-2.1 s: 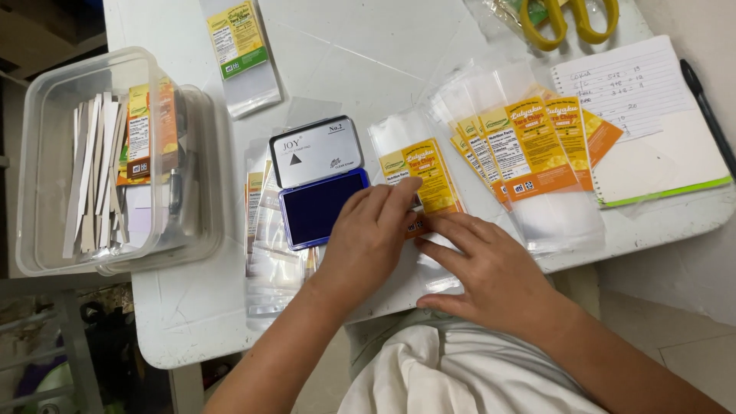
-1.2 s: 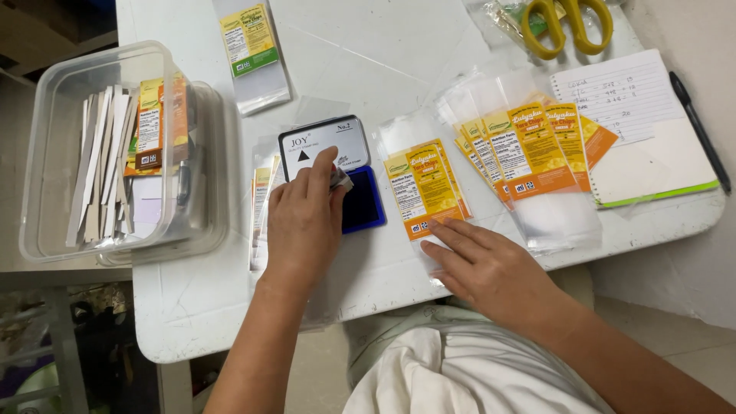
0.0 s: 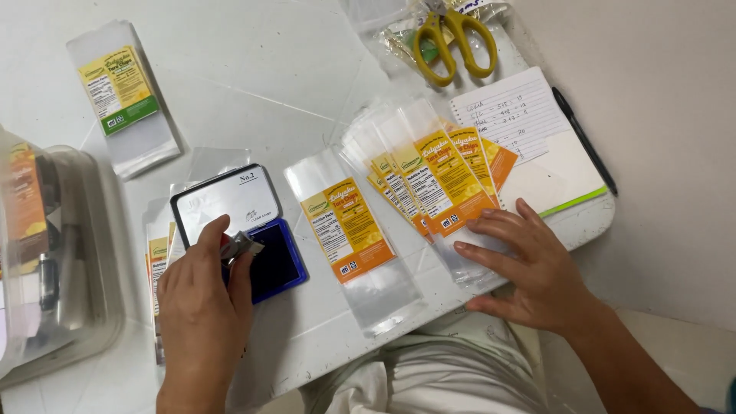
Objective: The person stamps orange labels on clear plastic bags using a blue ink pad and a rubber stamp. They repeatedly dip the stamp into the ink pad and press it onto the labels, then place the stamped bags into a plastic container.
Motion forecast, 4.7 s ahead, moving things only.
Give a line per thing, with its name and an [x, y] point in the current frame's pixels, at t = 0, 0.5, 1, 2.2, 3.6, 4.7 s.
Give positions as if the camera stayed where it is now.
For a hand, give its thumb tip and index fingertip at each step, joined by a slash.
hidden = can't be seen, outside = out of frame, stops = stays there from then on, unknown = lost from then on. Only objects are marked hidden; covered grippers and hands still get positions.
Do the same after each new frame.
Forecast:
grey rubber date stamp: [239, 246] [244, 248] [240, 250] [328, 234] [191, 265] [192, 262]
clear bag with orange label: [348, 232] [348, 232] [348, 232] [348, 232] [348, 232] [490, 127]
left hand: [242, 258]/[223, 224] [243, 258]/[232, 230] [244, 259]/[226, 231] [329, 249]/[329, 205] [201, 274]/[175, 240] [194, 269]/[181, 239]
right hand: [467, 307]/[462, 251] [362, 349]/[361, 312] [350, 333]/[352, 296] [349, 329]/[354, 297] [358, 363]/[354, 302] [530, 213]/[523, 191]

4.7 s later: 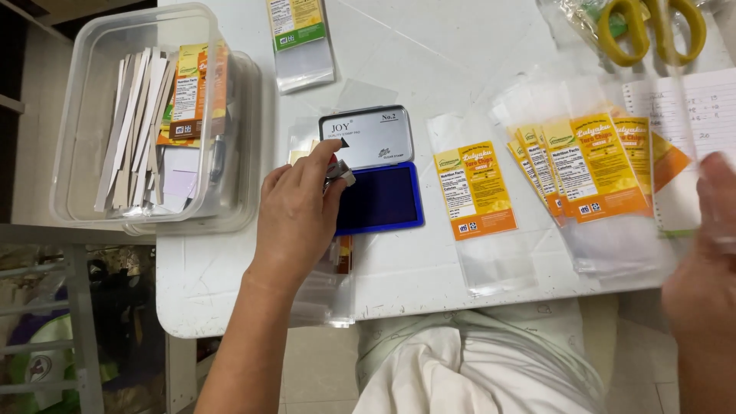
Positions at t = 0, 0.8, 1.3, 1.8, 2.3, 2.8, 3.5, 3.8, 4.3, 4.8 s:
grey rubber date stamp: [338, 173] [346, 174] [347, 174] [465, 182] [467, 187] [477, 200] [359, 151] [332, 165] [345, 176] [339, 171]
clear bag with orange label: [681, 115] [596, 158] stops
clear bag with orange label: [475, 193] [475, 193] [475, 193] [475, 193] [475, 193] [475, 193] [475, 193] [475, 193] [485, 187] [649, 152]
left hand: [336, 180]/[338, 148] [343, 180]/[342, 149] [348, 179]/[345, 147] [467, 201]/[477, 147] [465, 199]/[476, 150] [471, 213]/[487, 179] [361, 162]/[347, 111] [335, 174]/[324, 132] [340, 183]/[342, 154] [337, 183]/[339, 153]
right hand: [699, 218]/[702, 192] [478, 284]/[482, 252] [469, 282]/[478, 251] [472, 280]/[474, 252] [471, 279]/[474, 252] [468, 278]/[475, 253] [461, 297]/[470, 251] [472, 313]/[474, 264] [545, 246]/[522, 221] [680, 256]/[658, 227]

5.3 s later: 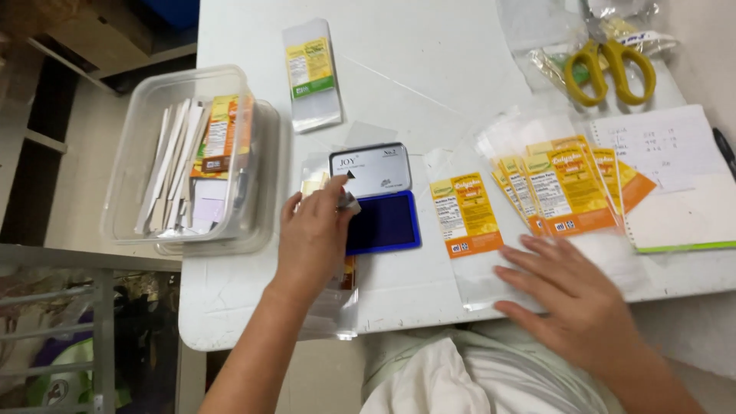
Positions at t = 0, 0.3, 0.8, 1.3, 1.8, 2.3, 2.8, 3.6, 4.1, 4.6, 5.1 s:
grey rubber date stamp: [347, 201] [350, 202] [450, 209] [458, 212] [465, 220] [407, 179] [354, 215] [250, 254] [244, 279] [235, 287] [245, 275]
blue ink pad with open lid: [375, 197] [375, 197] [375, 197] [375, 197] [375, 197] [375, 197] [375, 197] [375, 197] [368, 199] [388, 178] [398, 179]
clear bag with orange label: [466, 217] [466, 217] [466, 217] [466, 217] [466, 217] [466, 217] [472, 218] [571, 189] stops
stack of clear bags with brown-and-orange labels: [339, 278] [339, 278] [339, 278] [339, 278] [339, 278] [339, 278] [339, 278] [339, 278] [339, 278] [339, 278] [319, 246]
left hand: [343, 208]/[345, 182] [346, 209]/[347, 180] [449, 221]/[457, 182] [453, 222]/[464, 184] [456, 230]/[472, 202] [406, 190]/[393, 150] [354, 225]/[326, 189] [241, 261]/[220, 236] [233, 287]/[210, 260] [226, 295]/[206, 269] [235, 281]/[221, 261]
right hand: [498, 303]/[501, 271] [452, 310]/[458, 267] [450, 308]/[457, 268] [451, 306]/[459, 268] [450, 311]/[462, 267] [457, 327]/[459, 272] [516, 271]/[484, 249] [440, 301]/[427, 270] [364, 265]/[328, 189] [385, 234]/[347, 170] [358, 248]/[326, 227]

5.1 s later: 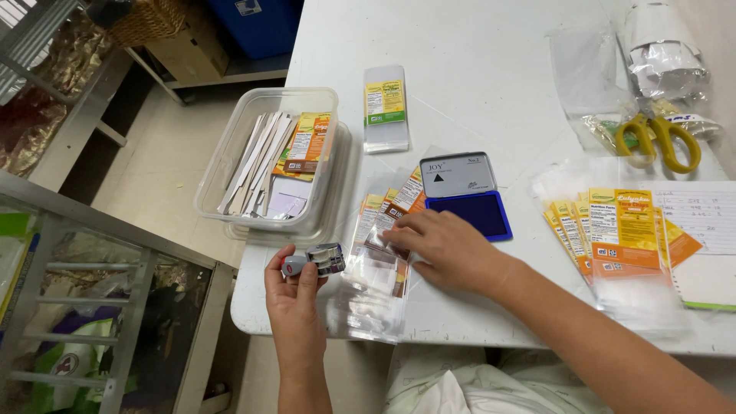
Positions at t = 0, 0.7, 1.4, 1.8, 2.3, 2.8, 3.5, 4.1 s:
grey rubber date stamp: [314, 262] [298, 265] [287, 265] stops
left hand: [307, 265]/[293, 246] [317, 267]/[302, 252] [380, 266]/[349, 245] [367, 261]/[348, 260] [377, 265]/[353, 267] [371, 260]/[343, 255] [377, 254]/[354, 264] [384, 261]/[353, 259]
right hand: [413, 259]/[388, 235] [412, 290]/[408, 261] [411, 307]/[411, 255] [416, 284]/[415, 257] stops

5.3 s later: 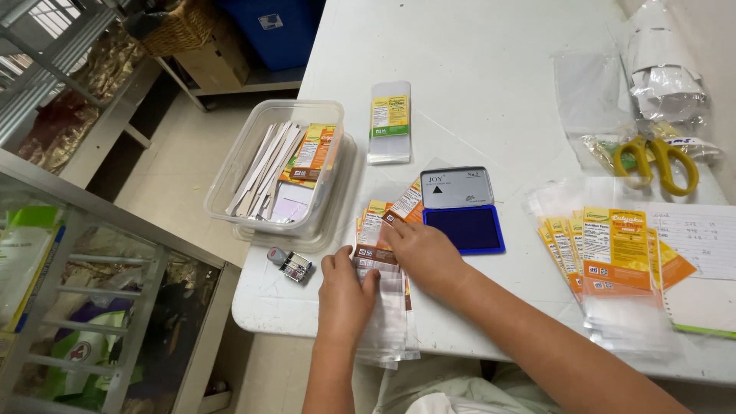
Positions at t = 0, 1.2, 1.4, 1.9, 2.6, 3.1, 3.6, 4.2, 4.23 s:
stack of clear bags with brown-and-orange labels: [385, 262] [381, 280] [377, 295] [363, 301] [364, 283] [360, 281] [359, 282] [519, 227] [530, 228]
left hand: [372, 271]/[351, 252] [359, 359]/[347, 352] [365, 355]/[353, 354] [345, 350]/[316, 341] [336, 343]/[296, 326] [330, 331]/[321, 310] [322, 335]/[321, 322] [424, 259]/[426, 246] [419, 247]/[423, 235]
right hand: [402, 250]/[388, 236] [354, 250]/[373, 203] [349, 263]/[376, 219] [355, 266]/[376, 232] [402, 241]/[374, 205] [398, 243]/[383, 234] [401, 246]/[392, 239] [513, 248]/[510, 228] [526, 248]/[521, 227]

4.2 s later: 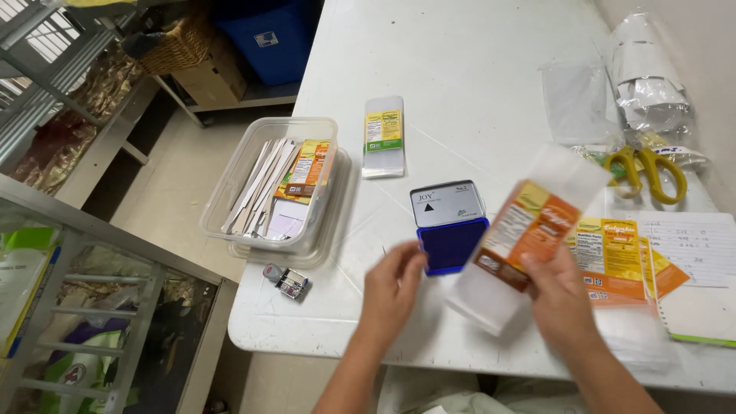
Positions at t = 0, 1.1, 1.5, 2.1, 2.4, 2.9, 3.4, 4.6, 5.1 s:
blue ink pad with open lid: [452, 224] [444, 227] [377, 250] stops
clear bag with orange label: [609, 259] [609, 259] [609, 259] [609, 259] [609, 259] [606, 262] [591, 255] [590, 248] [589, 244]
stack of clear bags with brown-and-orange labels: [528, 237] [550, 280] [492, 281] [488, 278] [484, 273] stops
stack of clear bags with yellow-and-orange labels: [614, 269] [614, 269] [614, 269] [614, 269] [604, 269] [602, 269] [596, 265] [597, 261] [595, 258]
left hand: [418, 259]/[421, 246] [406, 221]/[405, 227] [343, 243]/[342, 246] [468, 300]/[469, 297] [543, 303]/[530, 271] [580, 275]/[534, 259] [575, 264]/[529, 253] [590, 262]/[532, 246] [596, 265]/[531, 239]
right hand: [524, 257]/[519, 236] [558, 288]/[546, 263] [498, 283]/[490, 270] [504, 283]/[510, 259] [632, 265]/[655, 243] [612, 263]/[641, 233] [602, 274]/[620, 250] [603, 272]/[614, 253] [602, 274]/[613, 252]

